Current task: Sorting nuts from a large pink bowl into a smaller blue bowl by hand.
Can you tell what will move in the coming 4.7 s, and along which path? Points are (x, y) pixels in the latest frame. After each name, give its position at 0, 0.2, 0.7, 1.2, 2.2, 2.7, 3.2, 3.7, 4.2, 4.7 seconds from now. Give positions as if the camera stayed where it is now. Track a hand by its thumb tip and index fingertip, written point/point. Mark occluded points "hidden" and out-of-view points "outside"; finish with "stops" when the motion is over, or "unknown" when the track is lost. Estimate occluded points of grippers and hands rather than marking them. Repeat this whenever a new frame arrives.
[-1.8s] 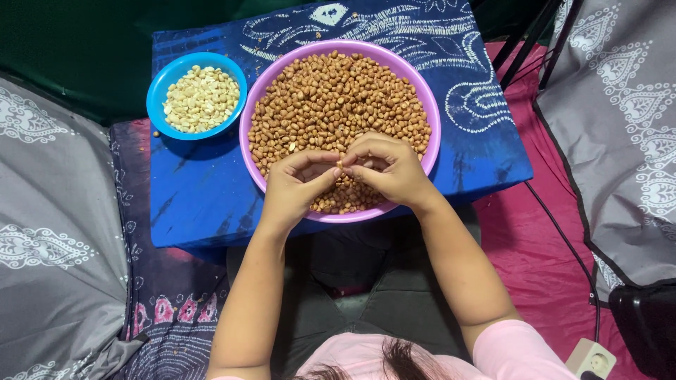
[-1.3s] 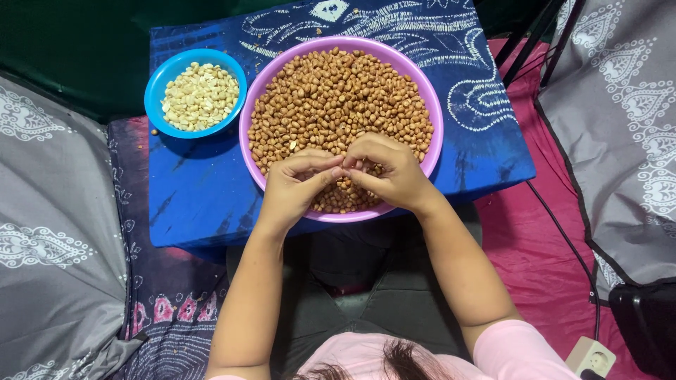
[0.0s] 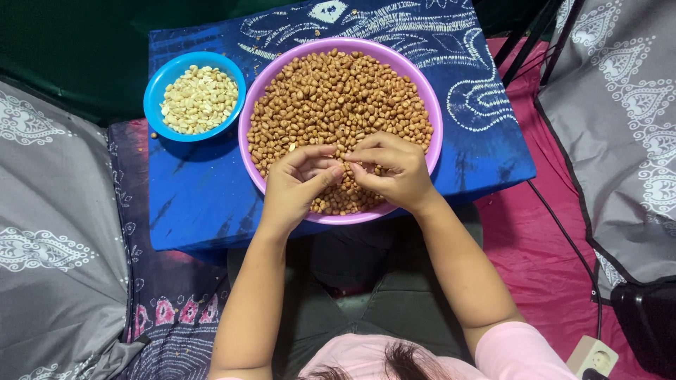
peanut: (345, 164) (346, 166) (345, 164) (340, 163) (339, 161) (333, 154) stops
left hand: (341, 170)/(336, 149) (343, 172)/(335, 158) (341, 166)/(341, 155) (338, 163)/(337, 151) (336, 166)/(337, 155) (329, 158)/(329, 146) (334, 163)/(331, 152) (334, 163)/(331, 152) (334, 160)/(331, 149) (333, 158)/(333, 145)

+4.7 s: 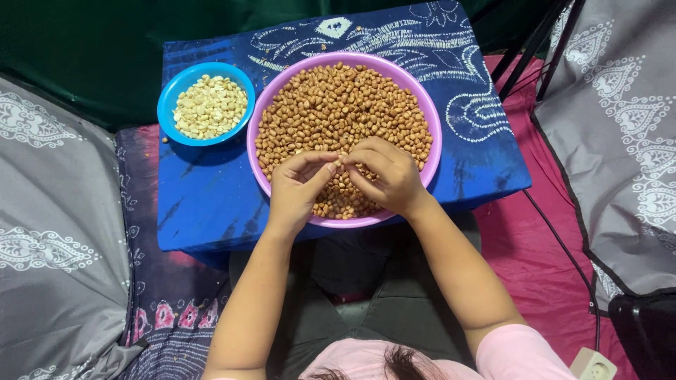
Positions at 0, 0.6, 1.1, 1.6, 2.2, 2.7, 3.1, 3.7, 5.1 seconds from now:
left hand: (337, 164)/(337, 152) (343, 174)/(342, 159) (344, 177)/(342, 167) (344, 178)/(341, 166) (340, 173)/(343, 163) (339, 172)/(337, 157) (342, 180)/(341, 167) (342, 180)/(341, 166) (347, 175)/(341, 166)

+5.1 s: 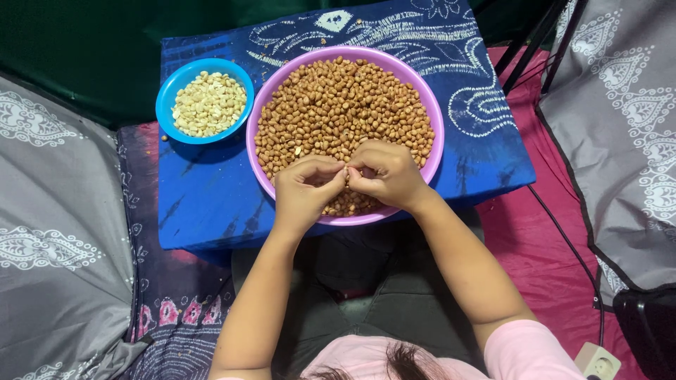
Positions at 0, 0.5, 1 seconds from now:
right hand: (342, 167)/(347, 171) (362, 154)/(348, 156) (346, 166)/(342, 161)

